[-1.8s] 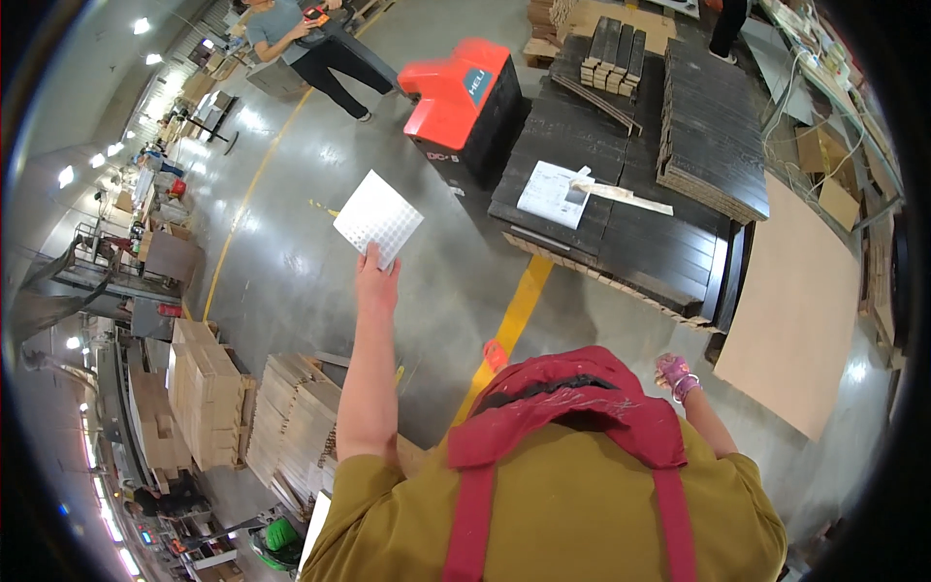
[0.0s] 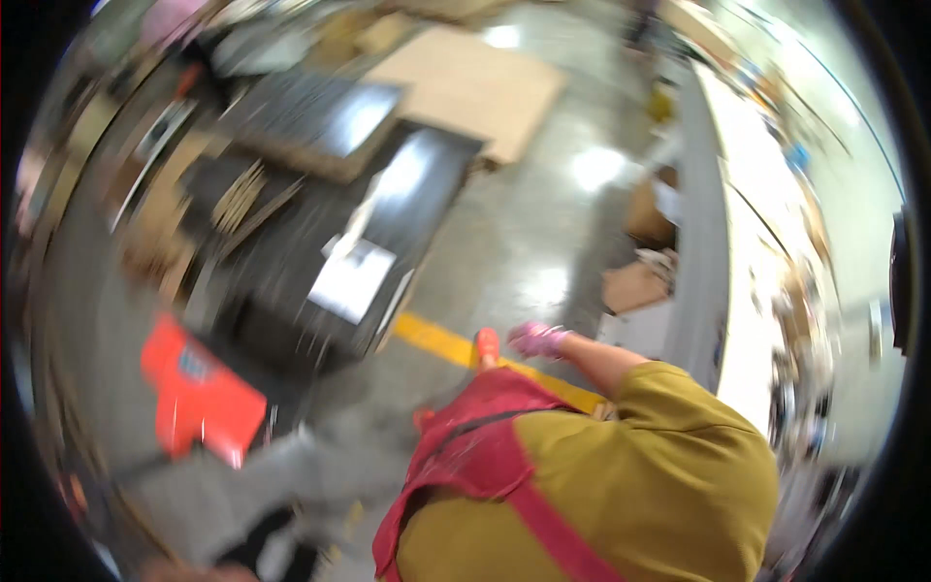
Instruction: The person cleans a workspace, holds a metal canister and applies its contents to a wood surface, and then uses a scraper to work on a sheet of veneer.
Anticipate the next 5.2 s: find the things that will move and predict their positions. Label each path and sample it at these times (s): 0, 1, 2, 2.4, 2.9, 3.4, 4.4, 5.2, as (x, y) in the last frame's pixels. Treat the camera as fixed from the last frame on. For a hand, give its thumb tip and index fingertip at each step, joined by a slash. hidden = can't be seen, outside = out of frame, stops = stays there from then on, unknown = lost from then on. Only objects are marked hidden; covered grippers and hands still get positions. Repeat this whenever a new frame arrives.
white cloth rag: hidden (766, 264) (765, 171) (751, 109) (770, 131) (765, 131) (754, 132) (754, 132)
white wrapped brick: hidden (790, 205) (790, 205) (790, 205) (789, 202) (791, 221) (786, 171) (786, 171)
small canister of putty: hidden hidden (715, 82) (715, 82) (715, 82) (715, 82) (715, 82) (704, 65)
left hand: (254, 560)/(250, 561) (485, 162)/(481, 155) (745, 155)/(746, 163) (746, 110)/(744, 117) (760, 134)/(763, 132) (767, 207)/(774, 213) (708, 84)/(704, 70) (703, 68)/(705, 60)
right hand: (514, 348)/(512, 349) (755, 293)/(767, 295) (761, 188)/(768, 198) (773, 172)/(784, 188) (781, 204)/(797, 214) (790, 235)/(805, 241) (763, 156)/(773, 163) (719, 73)/(723, 74)

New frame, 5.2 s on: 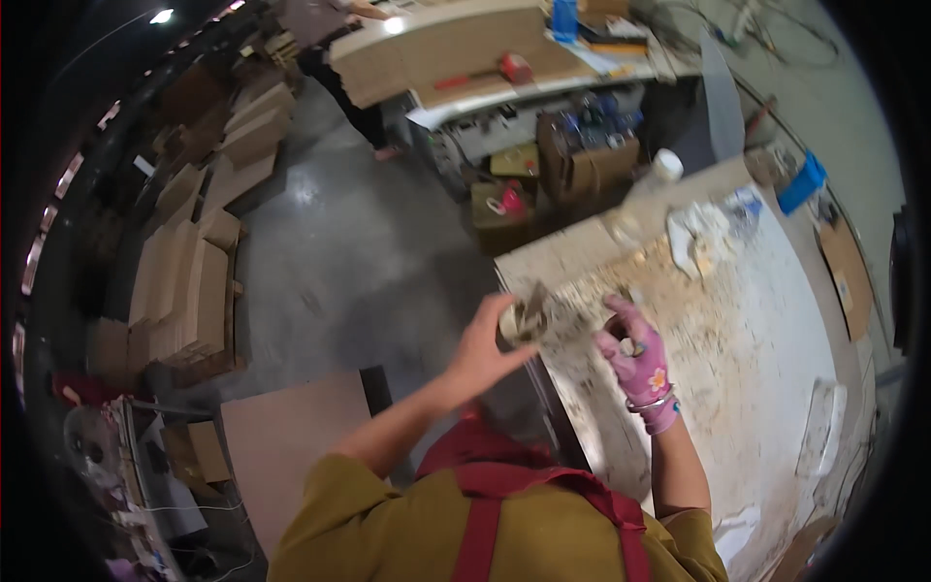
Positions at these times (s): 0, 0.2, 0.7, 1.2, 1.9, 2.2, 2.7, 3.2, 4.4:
small canister of putty: (521, 323) (434, 335) (277, 278) (230, 226) (201, 166) (205, 140) (221, 110) (249, 77) (325, 18)
thin metal scraper: (534, 303) (427, 314) hidden hidden (198, 149) (204, 127) (217, 99) hidden (321, 8)
left hand: (527, 343)/(510, 294) (443, 358)/(423, 309) (289, 286)/(273, 261) (243, 225)/(226, 213) (206, 172)/(196, 159) (209, 145)/(201, 133) (222, 117)/(220, 103) (250, 82)/(248, 70) (323, 22)/(327, 12)
right hand: (594, 346)/(606, 308) (437, 311)/(439, 301) (274, 263)/(271, 257) (222, 208)/(222, 207) (203, 154)/(201, 151) (211, 127)/(207, 125) (224, 100)/(220, 98) (250, 68)/(247, 66) (323, 12)/(323, 10)

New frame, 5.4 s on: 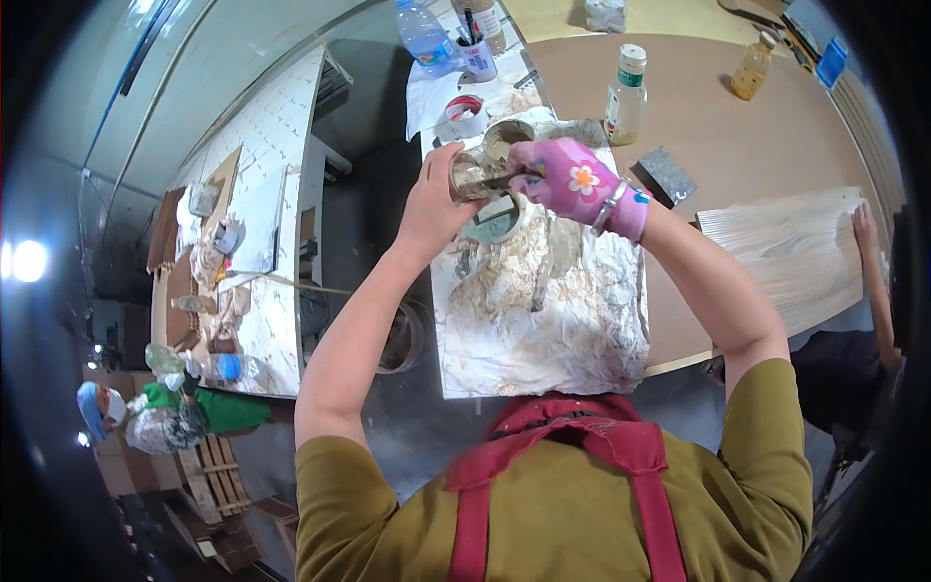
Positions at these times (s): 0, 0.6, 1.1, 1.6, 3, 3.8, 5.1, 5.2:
small canister of putty: (476, 173) (491, 138) (500, 139) (501, 134) (495, 122) (492, 121) (508, 133) (504, 133)
thin metal scraper: (499, 180) (510, 136) (525, 137) (527, 135) (518, 128) (527, 125) (534, 145) (528, 144)
left hand: (484, 201)/(463, 149) (482, 160)/(491, 119) (483, 151)/(498, 114) (486, 147)/(498, 110) (488, 144)/(501, 101) (486, 145)/(496, 101) (491, 151)/(503, 113) (495, 151)/(506, 113)
right hand: (520, 180)/(517, 167) (517, 145)/(515, 139) (525, 146)/(527, 142) (536, 145)/(534, 138) (539, 136)/(534, 128) (537, 132)/(526, 118) (537, 150)/(539, 152) (529, 149)/(529, 150)

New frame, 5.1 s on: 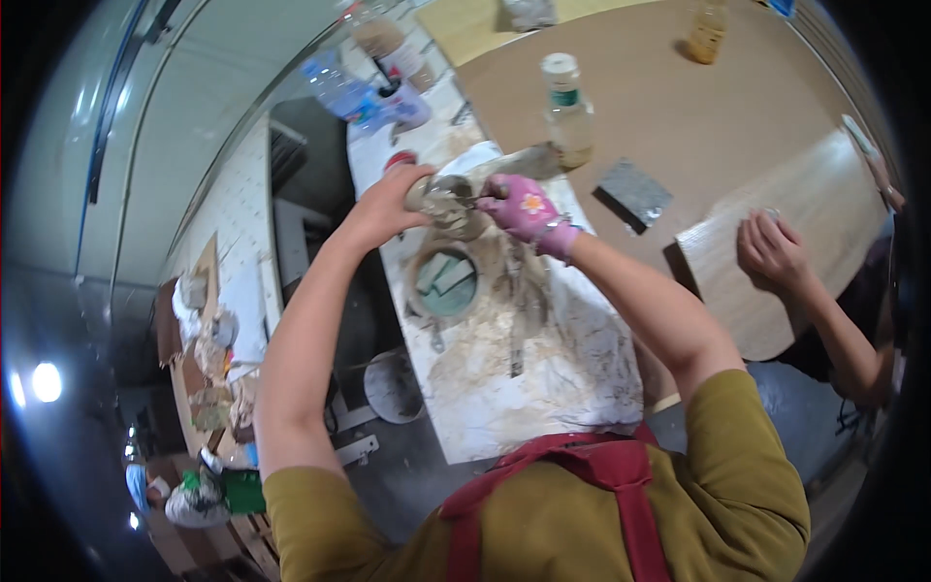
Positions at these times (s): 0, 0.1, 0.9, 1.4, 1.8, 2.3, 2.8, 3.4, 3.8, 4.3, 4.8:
small canister of putty: (438, 196) (434, 197) (423, 199) (431, 216) (424, 195) (428, 195) (421, 205) stops
thin metal scraper: (470, 199) (463, 202) (450, 197) (465, 211) (460, 191) (452, 195) (455, 198) (453, 192) (459, 202) (456, 200) (456, 207)
left hand: (425, 222)/(428, 174) (430, 221)/(431, 173) (421, 225)/(419, 175) (417, 237)/(417, 191) (414, 213)/(413, 165) (421, 222)/(425, 174) (421, 231)/(417, 179) (420, 225)/(412, 178) (413, 223)/(419, 180) stops
right hand: (473, 206)/(478, 204) (464, 208)/(467, 206) (457, 201)/(462, 199) (465, 216)/(476, 213) (463, 192)/(470, 195) (456, 200)/(462, 201) (459, 196)/(466, 195) (459, 188)/(461, 199) (464, 197)/(468, 207) (463, 201)/(468, 207) (468, 207)/(473, 213)

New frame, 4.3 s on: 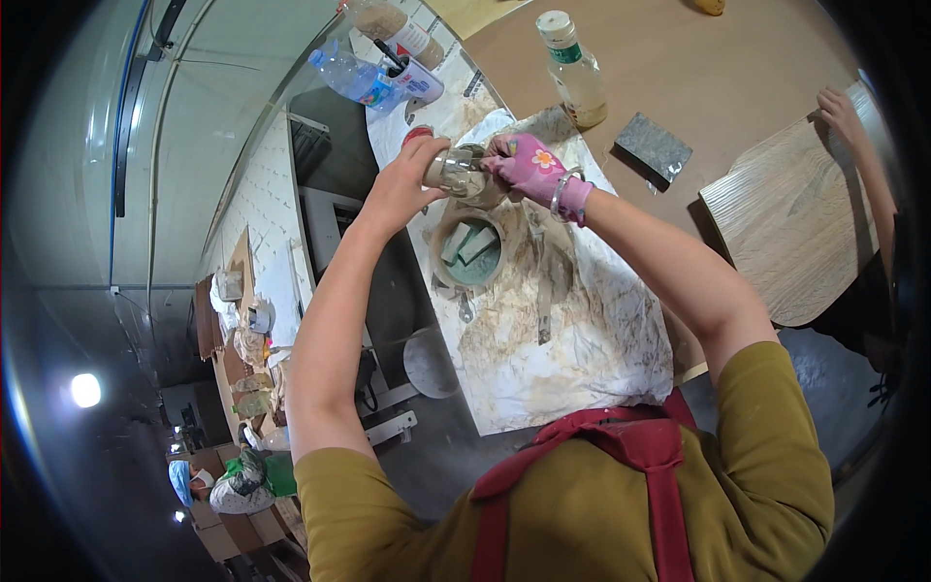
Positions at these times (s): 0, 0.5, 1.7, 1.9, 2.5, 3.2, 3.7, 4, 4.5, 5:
small canister of putty: (454, 172) (451, 173) (443, 167) (441, 170) (449, 175) (434, 176) (432, 179) (453, 157) (447, 179) (447, 158)
left hand: (446, 192)/(448, 147) (443, 195)/(447, 147) (438, 195)/(442, 142) (432, 196)/(436, 144) (434, 195)/(447, 145) (422, 196)/(425, 148) (415, 208)/(416, 156) (445, 185)/(439, 133) (443, 201)/(437, 150) (445, 183)/(438, 137)
right hand: (487, 165)/(494, 171) (493, 171)/(500, 177) (484, 181)/(487, 182) (489, 175)/(494, 178) (489, 174)/(497, 179) (474, 192)/(478, 189) (484, 189)/(491, 183) (496, 170)/(503, 170) (497, 175)/(505, 172) (477, 163)/(480, 158)

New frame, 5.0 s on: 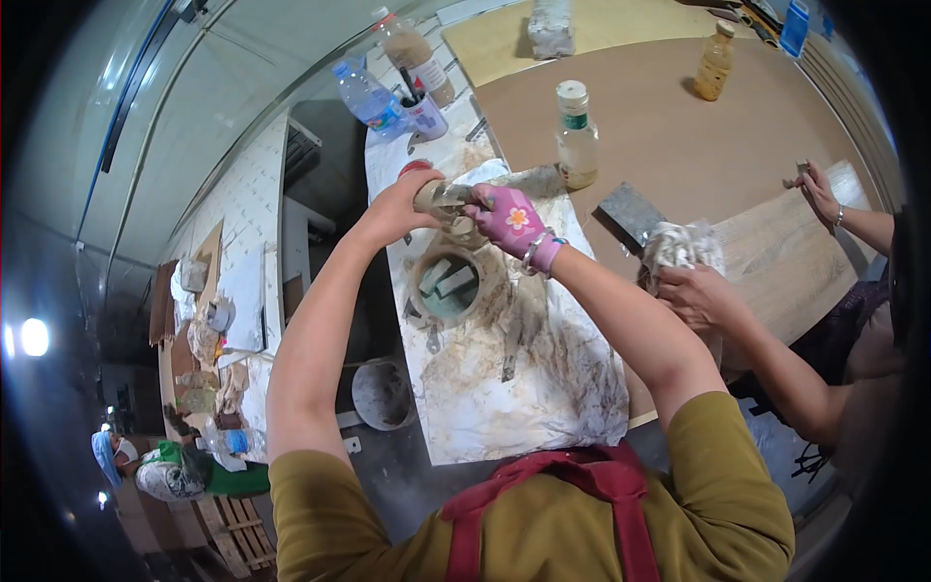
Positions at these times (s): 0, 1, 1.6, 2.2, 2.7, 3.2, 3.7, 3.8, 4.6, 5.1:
small canister of putty: (442, 201) (445, 205) (439, 210) (427, 211) (433, 219) (446, 212) stops
thin metal scraper: (464, 204) (470, 195) (473, 210) (454, 216) (451, 219) (468, 225) (478, 217) (479, 217) (470, 220) (468, 217)
left hand: (436, 223)/(439, 179) (441, 228)/(440, 182) (430, 230)/(434, 184) (421, 239)/(425, 191) (427, 243)/(430, 197) (433, 230)/(443, 187) (426, 229)/(443, 186) stops
right hand: (470, 210)/(473, 207) (481, 199)/(484, 207) (483, 211)/(488, 221) (463, 224)/(465, 221) (460, 224)/(463, 219) (475, 228)/(479, 223) (495, 222)/(497, 220) (497, 225)/(501, 223) (487, 229)/(493, 227) (496, 228)/(491, 219)

